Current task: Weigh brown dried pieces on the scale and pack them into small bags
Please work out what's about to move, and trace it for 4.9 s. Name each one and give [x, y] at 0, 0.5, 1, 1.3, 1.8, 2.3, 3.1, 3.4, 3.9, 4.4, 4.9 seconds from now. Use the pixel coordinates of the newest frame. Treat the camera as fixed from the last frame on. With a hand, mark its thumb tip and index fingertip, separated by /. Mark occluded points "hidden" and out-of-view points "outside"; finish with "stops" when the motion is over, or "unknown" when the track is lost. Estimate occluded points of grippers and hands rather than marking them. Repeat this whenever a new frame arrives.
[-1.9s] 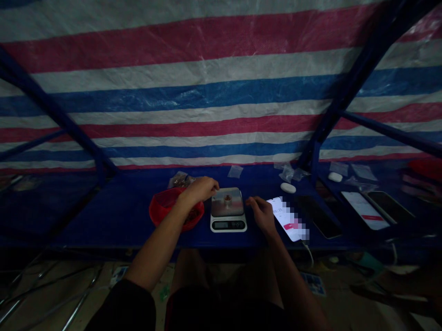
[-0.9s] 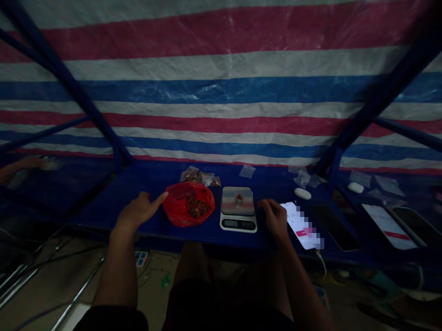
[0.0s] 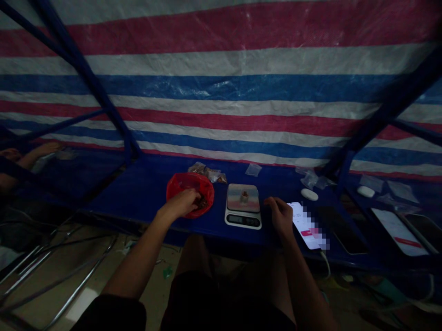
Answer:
left hand: [195, 206]/[202, 200] [207, 203]/[210, 203] [205, 198]/[209, 200] [239, 187]/[244, 185] [249, 193]/[253, 191] [229, 186]/[234, 188] [208, 202]/[211, 202] [206, 197]/[211, 197] [244, 190]/[248, 192] [246, 192]/[250, 193] [249, 193]/[253, 191]

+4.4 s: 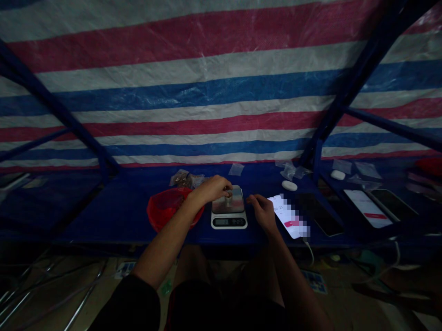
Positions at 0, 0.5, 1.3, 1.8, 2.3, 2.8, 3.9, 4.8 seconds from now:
left hand: [228, 194]/[233, 194] [231, 194]/[235, 192] [191, 215]/[198, 211] [195, 211]/[198, 209] [190, 210]/[194, 208] [189, 208]/[193, 208] [227, 192]/[235, 189] [186, 216]/[190, 214]
right hand: [250, 196]/[247, 203] [250, 196]/[247, 202] [250, 196]/[247, 203] [249, 196]/[247, 203] [249, 197]/[246, 204] [249, 197]/[246, 204] [250, 196]/[247, 203] [234, 194]/[231, 194]

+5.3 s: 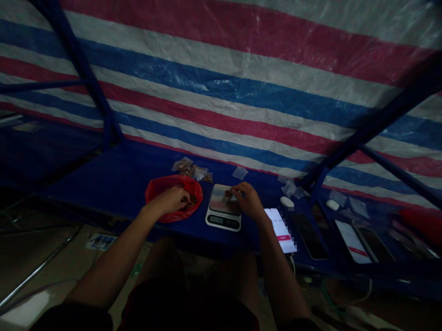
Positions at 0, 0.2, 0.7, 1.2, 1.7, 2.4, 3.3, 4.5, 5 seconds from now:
small clear zip bag: [200, 173] [200, 173] [200, 173] [200, 173] [200, 173] [200, 173] [200, 173] [201, 174] [195, 162]
left hand: [184, 204]/[189, 205] [184, 204]/[189, 204] [208, 190]/[212, 192] [228, 191]/[232, 194] [228, 191]/[234, 192] [236, 190]/[241, 189] [230, 192]/[233, 193] [200, 180]/[205, 171] [202, 163]/[197, 150]
right hand: [233, 190]/[230, 192] [239, 190]/[235, 190] [250, 194]/[244, 198] [248, 195]/[242, 199] [248, 195]/[242, 200] [247, 195]/[241, 200] [247, 195]/[241, 200] [248, 195]/[243, 198] [245, 196]/[243, 195]

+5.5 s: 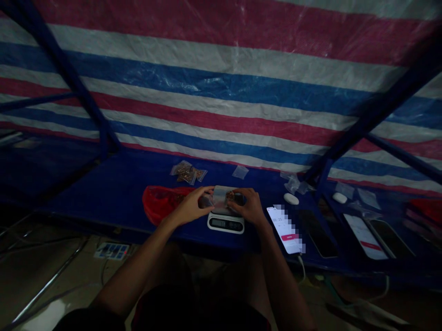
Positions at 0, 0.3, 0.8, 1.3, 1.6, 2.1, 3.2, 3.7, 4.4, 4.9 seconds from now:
small clear measuring cup: [230, 199] [230, 198] [227, 196] [225, 192] [222, 191] [219, 193] [226, 201] stops
small clear zip bag: [209, 198] [211, 200] [214, 197] [210, 196] [207, 195] [205, 197] [182, 200] [186, 199] [187, 200] [204, 203]
left hand: [213, 208]/[215, 188] [215, 208]/[216, 188] [219, 204]/[219, 184] [217, 203]/[216, 183] [215, 203]/[214, 185] [213, 204]/[212, 186] [190, 204]/[185, 188] [193, 205]/[188, 189] [199, 204]/[190, 194] [205, 205]/[208, 201]
right hand: [229, 202]/[232, 194] [229, 201]/[231, 195] [224, 202]/[222, 194] [222, 198]/[217, 191] [219, 198]/[213, 190] [217, 197]/[210, 189] [209, 184]/[207, 185] [206, 189]/[203, 192] [194, 198]/[188, 194] [215, 200]/[216, 203]

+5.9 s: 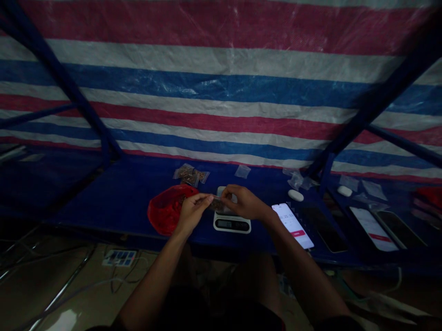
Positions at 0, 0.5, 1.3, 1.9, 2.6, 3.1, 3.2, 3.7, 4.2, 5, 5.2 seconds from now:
red plastic bag of dried pieces: [171, 208] [171, 208] [179, 211] [177, 203] [177, 206] [182, 211] stops
small clear zip bag: [217, 203] [212, 205] [210, 175] [214, 174] [219, 174] stops
left hand: [214, 197]/[214, 197] [212, 197]/[212, 199] [157, 209]/[145, 209] [155, 205]/[159, 205] [182, 207]/[187, 206] [189, 214]/[192, 209] [187, 212]/[191, 210] [188, 208]/[193, 205] stops
right hand: [222, 200]/[223, 202] [215, 199]/[214, 202] [200, 181]/[206, 171] [205, 186]/[202, 182] unknown

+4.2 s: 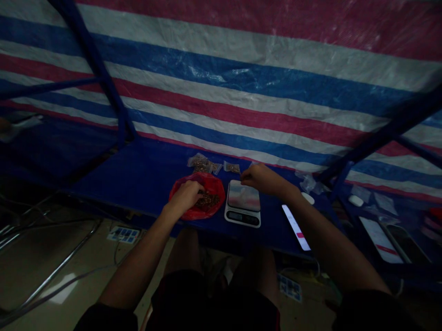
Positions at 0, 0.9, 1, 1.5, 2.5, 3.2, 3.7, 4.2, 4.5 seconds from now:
left hand: [202, 197]/[206, 194] [201, 195]/[206, 193] [202, 195]/[206, 192] [203, 197]/[206, 199] [249, 192]/[254, 191] [254, 192]/[259, 192] [259, 184]/[265, 184] [201, 199]/[204, 200] [206, 201]/[208, 197]
right hand: [242, 183]/[238, 186] [245, 192]/[243, 193] [243, 188]/[243, 192] [269, 182]/[264, 190] [270, 184]/[267, 197] [269, 184]/[267, 196] [271, 183]/[266, 184] [251, 179]/[251, 180] [252, 184]/[250, 185]

